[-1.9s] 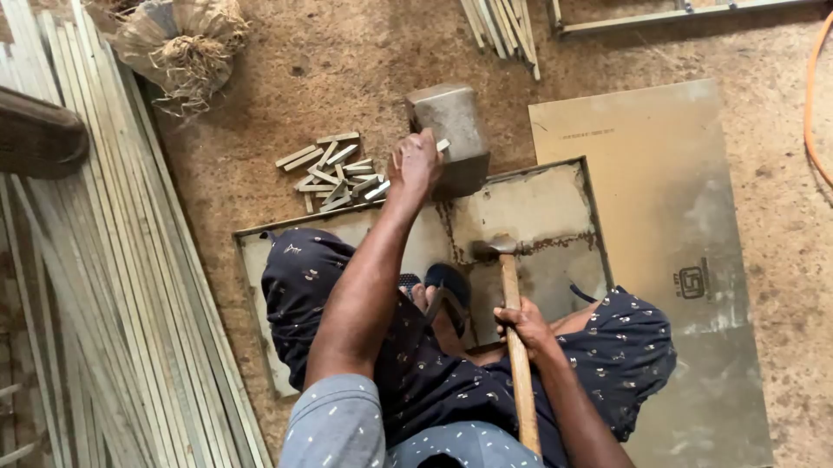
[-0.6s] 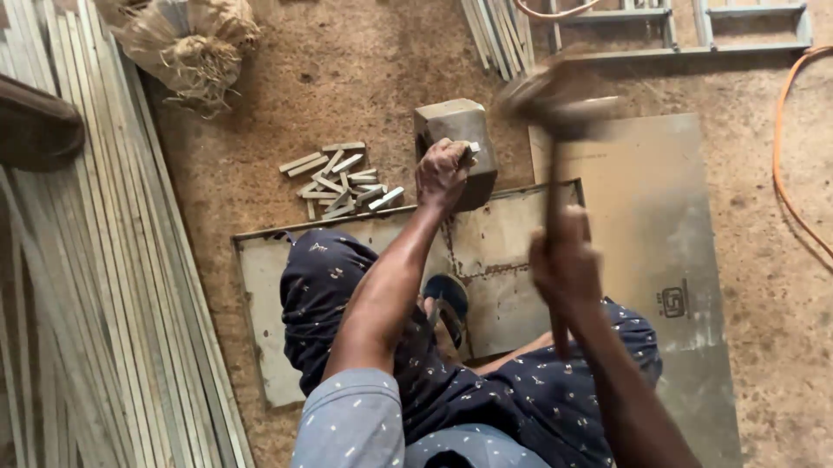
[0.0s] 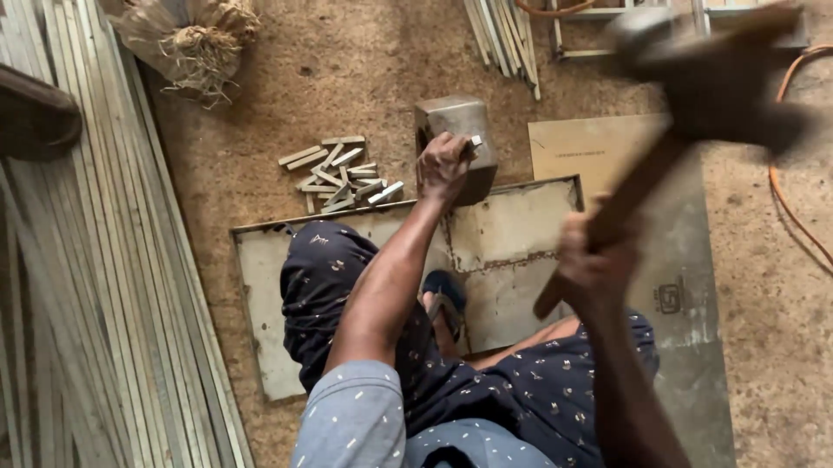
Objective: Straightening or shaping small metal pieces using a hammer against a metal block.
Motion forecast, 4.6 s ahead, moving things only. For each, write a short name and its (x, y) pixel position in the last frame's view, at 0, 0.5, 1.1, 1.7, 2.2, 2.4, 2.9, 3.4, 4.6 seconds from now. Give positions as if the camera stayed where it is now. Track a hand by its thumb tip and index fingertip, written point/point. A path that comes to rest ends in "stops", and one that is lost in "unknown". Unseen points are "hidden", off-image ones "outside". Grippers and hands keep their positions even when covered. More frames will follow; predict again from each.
ball-peen hammer with wooden handle: (647, 175) (525, 300) (624, 144) (764, 225) (537, 210) (614, 162) (552, 204) (702, 123) (515, 185)
left hand: (475, 151)/(470, 139) (468, 144)/(468, 138) (454, 145)/(448, 144) (449, 142)/(448, 140) (453, 149)/(447, 147) (454, 147)/(447, 145) (455, 151)/(445, 138) (449, 140)/(441, 135) (443, 144)/(439, 143)
right hand: (568, 223)/(596, 200) (509, 295)/(513, 290) (568, 192)/(573, 198) (702, 216)/(752, 204) (527, 236)/(537, 214) (581, 211)/(599, 198) (530, 229)/(540, 211) (607, 184)/(641, 166) (523, 217)/(541, 199)

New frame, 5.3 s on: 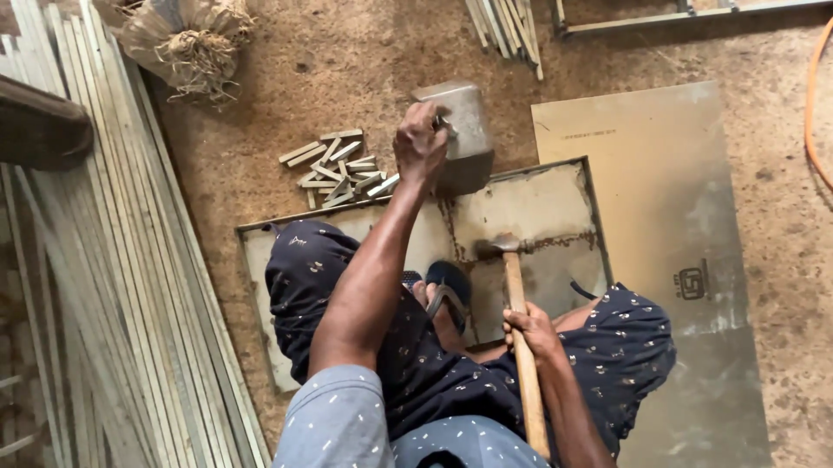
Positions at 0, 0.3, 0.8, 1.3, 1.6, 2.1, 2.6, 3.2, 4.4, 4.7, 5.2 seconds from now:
ball-peen hammer with wooden handle: (521, 325) (518, 330) (512, 332) (511, 336) (509, 334) (503, 318) (496, 298) (483, 293) (503, 287) (490, 277) (496, 308)
short square metal piece: (440, 122) (444, 114) (457, 104) (456, 96) (444, 66) (345, 191) (285, 9) hidden hidden hidden hidden
left hand: (439, 119)/(442, 114) (448, 121)/(440, 111) (463, 103)/(450, 83) (460, 101)/(444, 72) (456, 75)/(454, 71) (340, 181)/(345, 183) (301, 39)/(297, 36) (345, 246)/(345, 236) (337, 117)/(339, 119) (333, 123)/(332, 127) (311, 99)/(313, 95)
right hand: (505, 311)/(507, 311) (503, 316)/(506, 314) (505, 308)/(508, 307) (508, 297)/(509, 298) (506, 297)/(510, 298) (510, 293)/(513, 295) (514, 287)/(516, 289) (511, 277)/(513, 277) (526, 275)/(525, 282) (517, 276)/(526, 278) (510, 285)/(529, 277)

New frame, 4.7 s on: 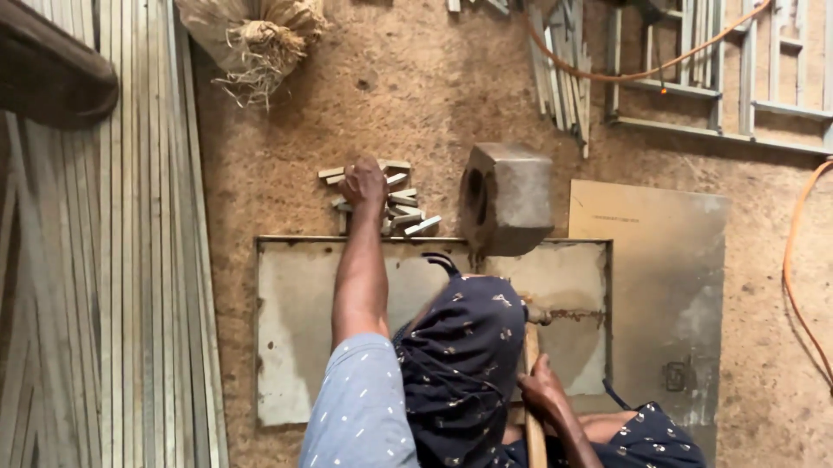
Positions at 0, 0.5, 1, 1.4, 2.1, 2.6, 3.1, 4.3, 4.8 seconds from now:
ball-peen hammer with wooden handle: (534, 383) (550, 429) outside outside outside outside outside outside outside
short square metal piece: hidden (404, 175) (564, 304) (555, 328) (540, 317) (509, 244) (506, 249) (500, 246) (501, 243)
left hand: (377, 165)/(374, 167) (399, 158)/(400, 152) (570, 306)/(563, 243) (565, 338)/(567, 307) (548, 316)/(546, 311) (515, 253)/(509, 243) (504, 252)/(505, 246) (506, 245)/(504, 238) (489, 241)/(488, 240)
right hand: (526, 365)/(530, 368) (518, 374)/(536, 369) (559, 361)/(564, 347) (554, 343)/(546, 336) (532, 342)/(548, 332) (494, 408)/(510, 391) (493, 414)/(499, 401) (540, 366)/(558, 341) (591, 441)/(611, 425)

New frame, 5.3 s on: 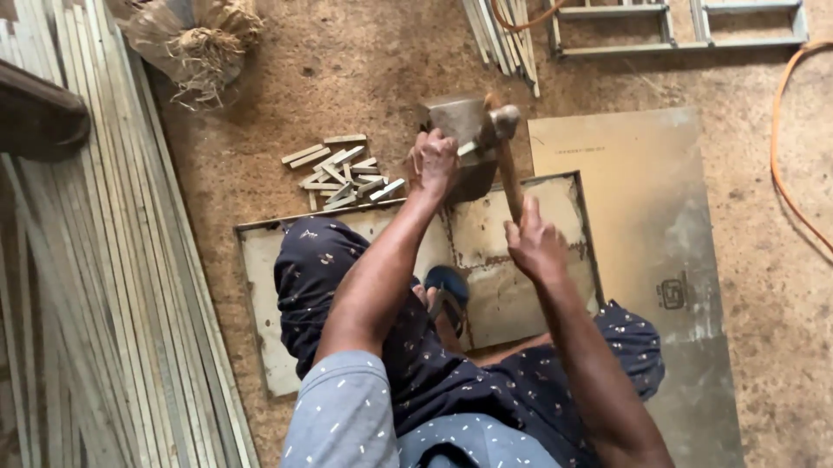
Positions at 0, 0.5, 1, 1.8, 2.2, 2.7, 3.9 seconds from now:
ball-peen hammer with wooden handle: (515, 202) (577, 258) (523, 203) (556, 170) (539, 297) (514, 348) (508, 304)
short square metal piece: (463, 149) (463, 151) (467, 149) (467, 144) (468, 142) hidden (463, 128)
left hand: (452, 149)/(450, 151) (447, 148)/(447, 141) (450, 144)/(449, 151) (453, 144)/(450, 147) (461, 154)/(454, 145) (468, 142)/(462, 135) (454, 127)/(461, 113)
right hand: (524, 209)/(537, 195) (543, 287)/(559, 278) (521, 222)/(539, 209) (540, 200)/(571, 175) (521, 297)/(527, 289) (498, 322)/(500, 326) (486, 309)/(487, 308)

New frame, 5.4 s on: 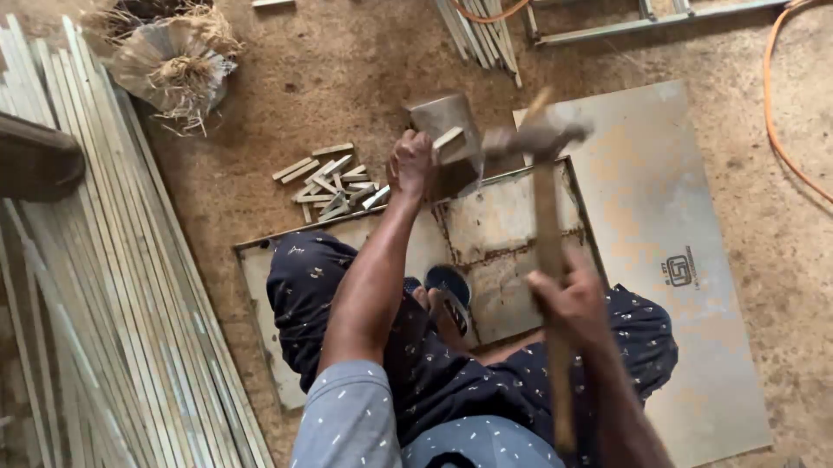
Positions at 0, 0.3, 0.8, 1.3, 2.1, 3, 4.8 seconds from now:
ball-peen hammer with wooden handle: (551, 254) (562, 121) (550, 180) (504, 179) (550, 297) (532, 294) (659, 456)
short square metal piece: (445, 138) (448, 133) (448, 135) (447, 129) (475, 65) (379, 192) hidden
left hand: (436, 147)/(427, 146) (436, 142)/(431, 144) (428, 135)/(429, 133) (439, 132)/(435, 129) (470, 84)/(465, 78) (375, 191)/(378, 193) (315, 303)/(309, 293)
right hand: (531, 277)/(539, 261) (538, 166)/(567, 157) (539, 224)/(548, 206) (507, 212)/(521, 198) (501, 280)/(504, 279) (536, 282)/(534, 293) (629, 382)/(624, 332)

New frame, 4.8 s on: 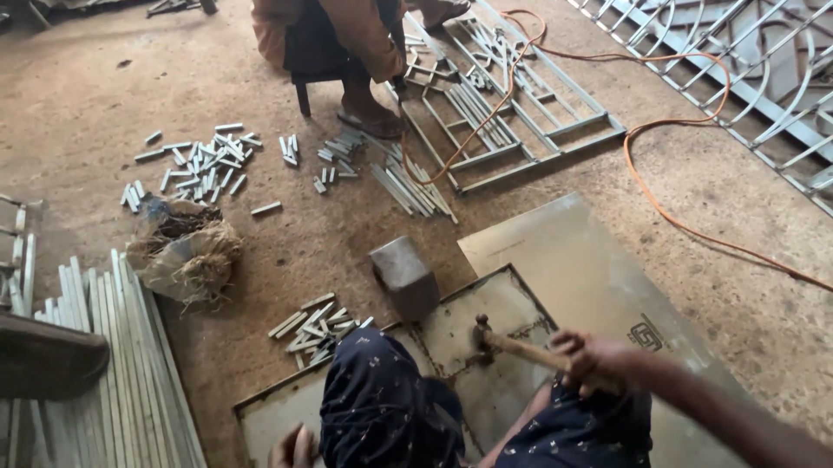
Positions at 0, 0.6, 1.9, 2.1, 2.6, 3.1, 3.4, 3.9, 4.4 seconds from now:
ball-peen hammer with wooden handle: (534, 354) (523, 338) (472, 300) (463, 293) (427, 247) stops
heavy hexagonal metal block: (405, 277) (405, 277) (405, 277) (405, 277) (405, 282) (409, 277) (405, 279) (389, 284) (388, 284)
left hand: (310, 425)/(304, 420) (357, 339)/(366, 323) (355, 320)/(345, 310) (369, 291)/(365, 290) (399, 274)/(379, 294) (404, 272)/(385, 272) (401, 264)/(383, 270) (386, 280)/(367, 296) (380, 277)/(369, 289)
right hand: (567, 376)/(552, 347) (591, 335)/(566, 312) (515, 375)/(515, 366) (487, 346)/(492, 337) (414, 278)/(411, 278) (409, 276)/(410, 270) (410, 281)/(410, 278) (403, 280)/(398, 274) (400, 288)/(401, 281)

